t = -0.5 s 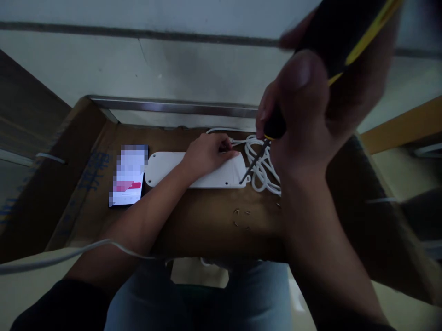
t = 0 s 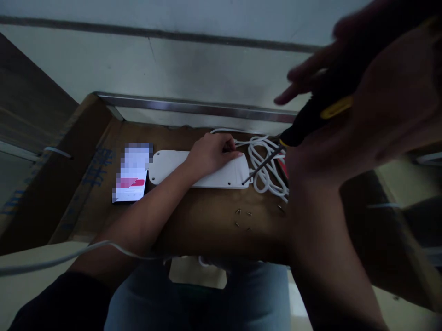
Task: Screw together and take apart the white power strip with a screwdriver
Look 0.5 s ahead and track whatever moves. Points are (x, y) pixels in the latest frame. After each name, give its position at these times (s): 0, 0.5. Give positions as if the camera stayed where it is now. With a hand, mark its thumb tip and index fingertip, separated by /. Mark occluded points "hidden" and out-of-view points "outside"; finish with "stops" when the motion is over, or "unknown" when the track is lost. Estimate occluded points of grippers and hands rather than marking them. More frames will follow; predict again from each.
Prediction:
black and yellow screwdriver: (306, 119) (314, 135)

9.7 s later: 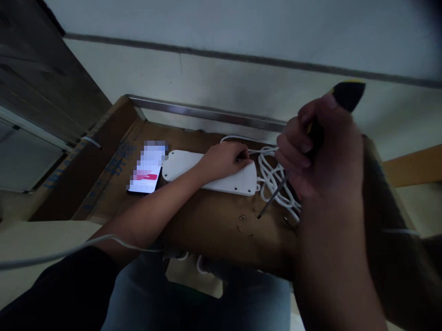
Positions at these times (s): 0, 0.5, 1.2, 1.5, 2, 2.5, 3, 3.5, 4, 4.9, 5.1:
black and yellow screwdriver: (307, 149) (356, 140) (372, 140) (386, 140) (390, 123) (354, 123) (342, 127) (340, 127) (330, 131) (313, 138) (310, 137)
small metal screw: (258, 218) (261, 198) (263, 191) (264, 185) (256, 173) (245, 182) (244, 183) (243, 186) (255, 188) hidden hidden
left hand: (250, 161)/(247, 161) (249, 190)/(265, 198) (262, 196)/(257, 198) (261, 191)/(259, 191) (256, 177)/(252, 178) (242, 191)/(238, 188) (239, 191)/(239, 188) (234, 187)/(244, 187) (267, 190)/(256, 178) (261, 197)/(262, 184) (263, 194)/(257, 183)
right hand: (314, 99)/(308, 125) (428, 70)/(386, 103) outside/(413, 101) outside outside (441, 74)/(390, 90) (403, 75)/(382, 86) (392, 80)/(380, 88) (339, 103)/(362, 90) (273, 157)/(315, 116) (357, 156)/(295, 101)

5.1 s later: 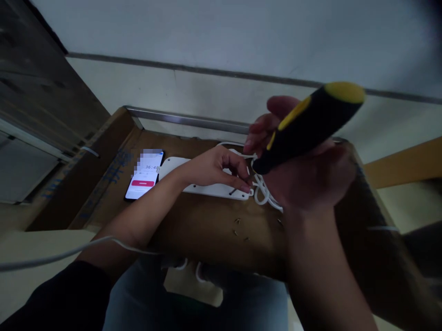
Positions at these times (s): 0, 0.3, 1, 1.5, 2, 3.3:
black and yellow screwdriver: (282, 149) (281, 150) (280, 149) (278, 155) (279, 170) (295, 167)
left hand: (253, 198)/(248, 188) (253, 199)/(253, 185) (256, 195)/(251, 187) (255, 197)/(251, 182) (252, 194)/(252, 186) (237, 204)/(257, 178)
right hand: (315, 165)/(270, 119) (257, 166)/(282, 138) (317, 166)/(262, 122) (332, 173)/(279, 115) (267, 158)/(288, 109) (376, 132)/(324, 112)

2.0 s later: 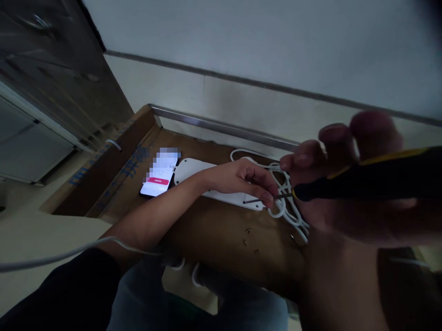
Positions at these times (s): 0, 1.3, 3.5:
black and yellow screwdriver: (321, 188) (337, 187) hidden
left hand: (276, 206)/(274, 198) (250, 212)/(273, 188) (263, 213)/(277, 184)

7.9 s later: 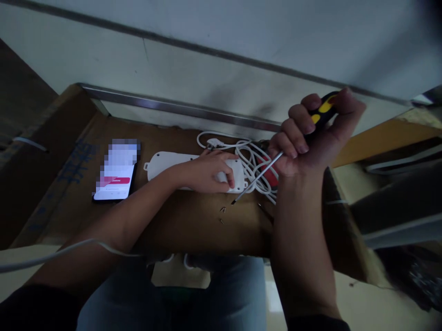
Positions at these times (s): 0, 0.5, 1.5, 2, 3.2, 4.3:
black and yellow screwdriver: (297, 140) (309, 138) (324, 133) (320, 133) (325, 134) (300, 102)
small metal screw: (233, 203) (227, 185) (224, 161) (224, 162) (227, 162) hidden
left hand: (225, 187)/(231, 189) (222, 195)/(232, 182) (225, 175)/(230, 159) (226, 167)/(228, 160) (226, 162)/(227, 161) (237, 155)/(239, 157)
right hand: (347, 93)/(328, 114) (361, 107)/(382, 104) (405, 81)/(336, 103) (394, 115)/(349, 111) (428, 118)/(369, 108) (309, 98)/(335, 55)

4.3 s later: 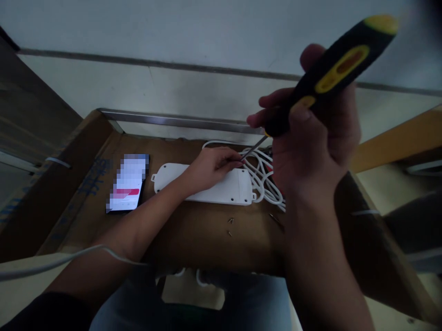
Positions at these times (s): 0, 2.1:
black and yellow screwdriver: (294, 109) (260, 100)

